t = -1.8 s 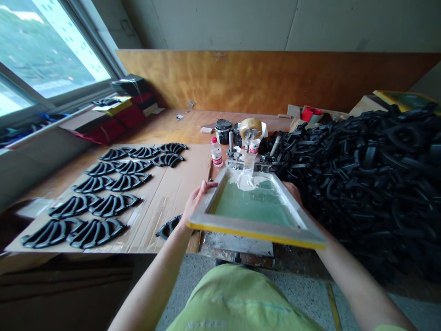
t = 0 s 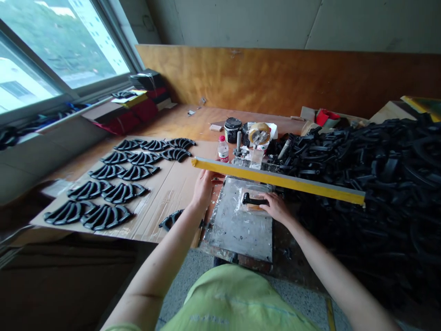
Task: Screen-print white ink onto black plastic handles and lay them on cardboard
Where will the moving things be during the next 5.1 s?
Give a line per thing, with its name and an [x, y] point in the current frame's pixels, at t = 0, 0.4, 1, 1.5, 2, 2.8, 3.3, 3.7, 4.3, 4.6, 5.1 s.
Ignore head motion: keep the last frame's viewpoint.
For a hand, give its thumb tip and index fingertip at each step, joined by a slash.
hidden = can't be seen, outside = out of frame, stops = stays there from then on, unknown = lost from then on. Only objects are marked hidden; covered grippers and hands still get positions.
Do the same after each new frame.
screen printing frame with yellow edge: [262, 175] [267, 167] stops
fan-shaped bunch of black handles: [171, 221] [171, 221] [165, 222] [165, 219] [167, 216] [172, 165] [165, 163] [168, 167] stops
curved black plastic handle: [255, 200] [211, 219] hidden hidden hidden hidden hidden hidden hidden hidden hidden
curved black plastic handle: hidden hidden hidden hidden hidden hidden hidden hidden hidden [284, 204] [251, 197]
left hand: [212, 166]/[220, 166] [209, 216]/[214, 223] [159, 233]/[163, 240] [158, 230]/[163, 240] [185, 224]/[177, 217] [178, 178]/[177, 172] [172, 172]/[168, 165] [180, 195]/[176, 190] unknown
right hand: [265, 202]/[263, 196] [220, 223]/[217, 220] [184, 222]/[189, 221] [181, 226]/[187, 221] [187, 223]/[185, 220] [177, 180]/[181, 175] [173, 179]/[172, 170] [216, 196]/[211, 194] [316, 234]/[312, 230] [284, 209]/[280, 204] [247, 198]/[243, 189]

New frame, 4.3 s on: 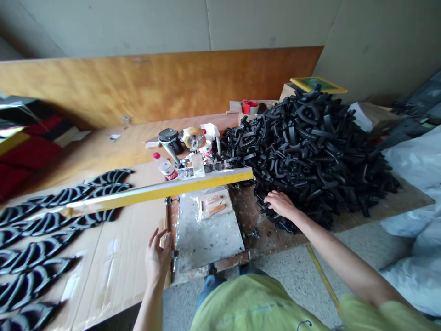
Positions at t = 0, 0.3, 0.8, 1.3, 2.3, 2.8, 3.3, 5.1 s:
screen printing frame with yellow edge: [189, 187] [189, 187] [189, 187] [194, 217] [200, 228] [197, 229] [181, 189] [204, 226]
small wooden squeegee: [198, 164] [198, 164] [198, 164] [198, 164] [189, 212] [165, 199] [142, 186] [142, 186]
curved black plastic handle: hidden [236, 194] [208, 202] hidden hidden hidden [211, 204] [138, 258]
right hand: [269, 206]/[266, 204] [237, 198]/[233, 196] [204, 205]/[197, 198] [232, 182]/[228, 180] [209, 208]/[208, 211] [198, 196]/[192, 189] [222, 198]/[219, 193] [228, 181]/[226, 174]

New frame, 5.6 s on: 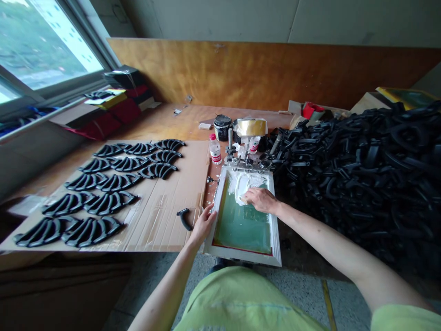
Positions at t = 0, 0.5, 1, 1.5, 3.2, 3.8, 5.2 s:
screen printing frame with yellow edge: [245, 216] [245, 215] [259, 172] stops
small wooden squeegee: [245, 198] [247, 193] [251, 155] stops
curved black plastic handle: hidden hidden [250, 197] [224, 215] hidden [217, 224] [217, 225]
white tissue: hidden hidden hidden hidden [268, 150] [266, 204] [243, 224]
left hand: [217, 212]/[215, 205] [216, 211]/[214, 203] [206, 163]/[214, 162] [229, 215]/[230, 221] unknown
right hand: [251, 198]/[247, 200] [248, 196]/[245, 194] [273, 184]/[273, 179] [235, 228]/[233, 223] [272, 149]/[269, 148] [269, 202]/[269, 197] [245, 222]/[241, 223]

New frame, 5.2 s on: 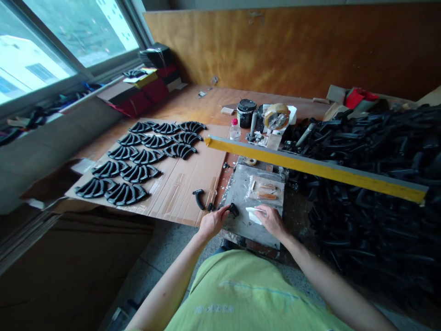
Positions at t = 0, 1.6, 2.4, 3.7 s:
screen printing frame with yellow edge: [283, 160] [283, 160] [283, 160] [257, 207]
small wooden squeegee: [274, 143] [274, 143] [274, 143] [273, 168]
curved black plastic handle: [228, 211] hidden [267, 189] hidden

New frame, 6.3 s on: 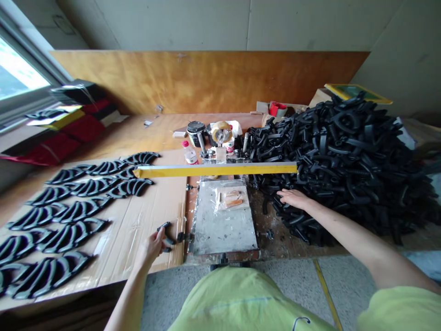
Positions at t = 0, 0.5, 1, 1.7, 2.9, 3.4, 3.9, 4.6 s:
screen printing frame with yellow edge: [220, 169] [227, 167] [230, 212] [227, 217] [221, 171] [221, 171] [221, 171] [222, 211]
small wooden squeegee: [221, 154] [221, 154] [221, 154] [212, 202] [218, 158] stops
curved black plastic handle: hidden [227, 197] hidden hidden [223, 196] [148, 261] [157, 249] [140, 252]
left hand: [164, 229]/[165, 240] [167, 170]/[177, 176] [183, 210]/[190, 206] [195, 221]/[194, 213] [202, 199]/[209, 199] [152, 257]/[161, 261] [156, 232]/[159, 245] [177, 203]/[189, 202]
right hand: [284, 199]/[279, 197] [229, 200]/[226, 199] [255, 180]/[250, 175] [229, 200]/[229, 203] [230, 203]/[228, 200] [269, 189]/[265, 189] [265, 187]/[265, 186] [248, 185]/[247, 184]

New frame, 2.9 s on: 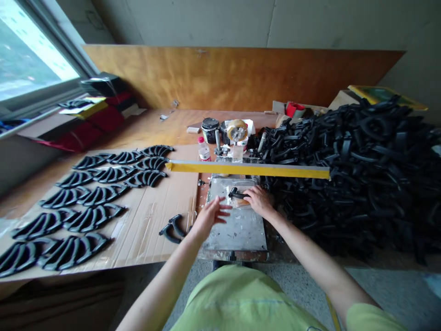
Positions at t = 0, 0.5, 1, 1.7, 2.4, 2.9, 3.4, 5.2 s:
screen printing frame with yellow edge: [243, 169] [243, 169] [243, 169] [240, 209] [236, 214] [236, 215] [244, 170] [238, 206]
small wooden squeegee: [237, 153] [237, 153] [237, 153] [237, 153] [233, 199] [230, 185] [234, 157] [234, 157]
curved black plastic handle: [238, 194] [161, 249] [171, 239] [160, 240] stops
curved black plastic handle: hidden hidden [285, 191] hidden hidden hidden [152, 248] [152, 248]
left hand: [218, 195]/[223, 195] [164, 245]/[172, 250] [170, 222]/[172, 235] [195, 197]/[205, 197] [208, 216]/[207, 209] [208, 214]/[205, 206] [191, 167]/[201, 166] [190, 191]/[202, 190]
right hand: [243, 202]/[241, 199] [282, 191]/[277, 191] [280, 189]/[279, 188] [262, 185]/[261, 184] [244, 198]/[241, 200] [237, 189]/[232, 184] [259, 183]/[258, 178] unknown

